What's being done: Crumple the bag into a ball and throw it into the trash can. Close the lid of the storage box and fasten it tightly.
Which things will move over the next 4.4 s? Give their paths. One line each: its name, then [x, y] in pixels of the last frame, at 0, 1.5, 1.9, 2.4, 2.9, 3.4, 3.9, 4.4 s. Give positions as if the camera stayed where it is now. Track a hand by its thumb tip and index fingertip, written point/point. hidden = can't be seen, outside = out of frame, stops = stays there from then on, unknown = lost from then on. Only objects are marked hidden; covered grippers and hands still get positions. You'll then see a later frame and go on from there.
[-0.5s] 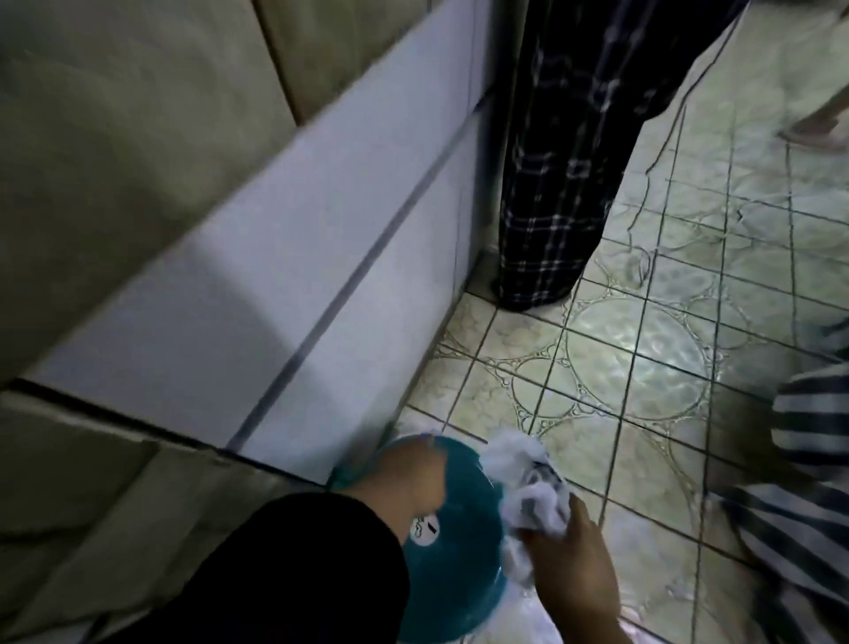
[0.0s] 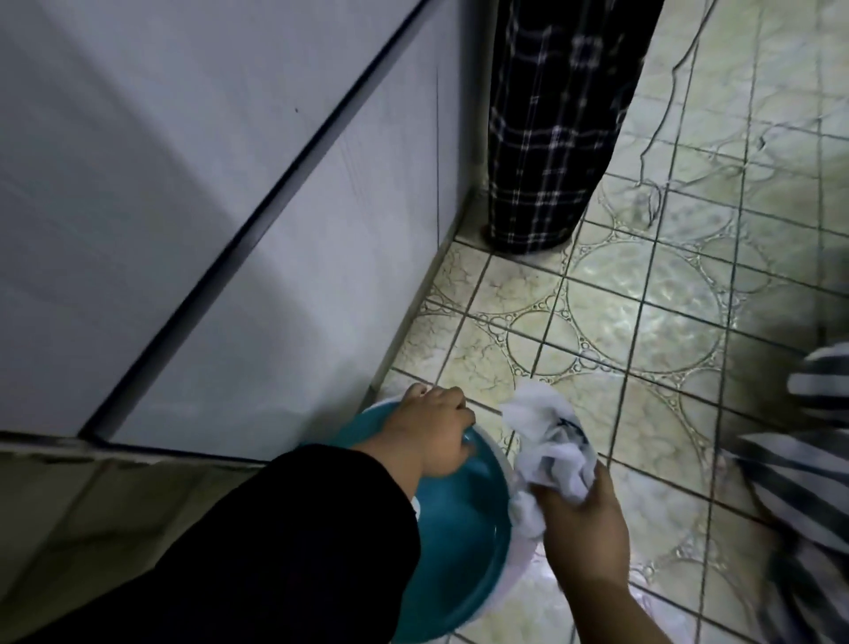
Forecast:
crumpled white plastic bag: [548, 451] [445, 514] hidden hidden hidden hidden hidden hidden
teal round trash can lid: [431, 524] [340, 542] [439, 538] hidden hidden hidden hidden hidden
left hand: [475, 443]/[467, 419] [434, 417]/[425, 400] [455, 436]/[455, 406] unknown
right hand: [532, 480]/[557, 461] [430, 519]/[449, 462] [516, 474]/[509, 447] unknown

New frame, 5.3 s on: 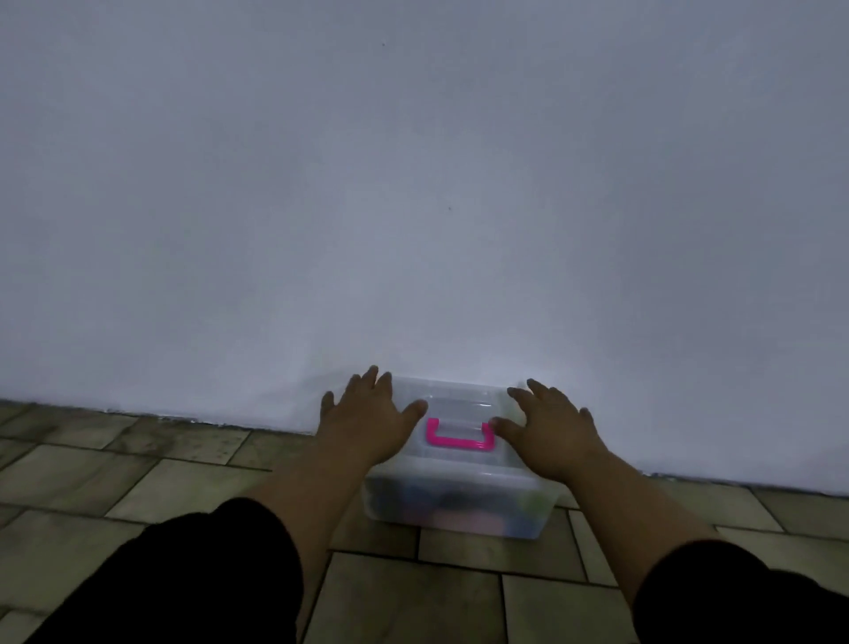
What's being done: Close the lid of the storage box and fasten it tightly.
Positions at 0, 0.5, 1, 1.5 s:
left hand: [424, 398]/[386, 367] [438, 418]/[394, 373] [393, 398]/[349, 394] [393, 395]/[353, 400]
right hand: [490, 415]/[510, 383] [484, 422]/[514, 395] [538, 427]/[566, 400] [532, 420]/[563, 433]

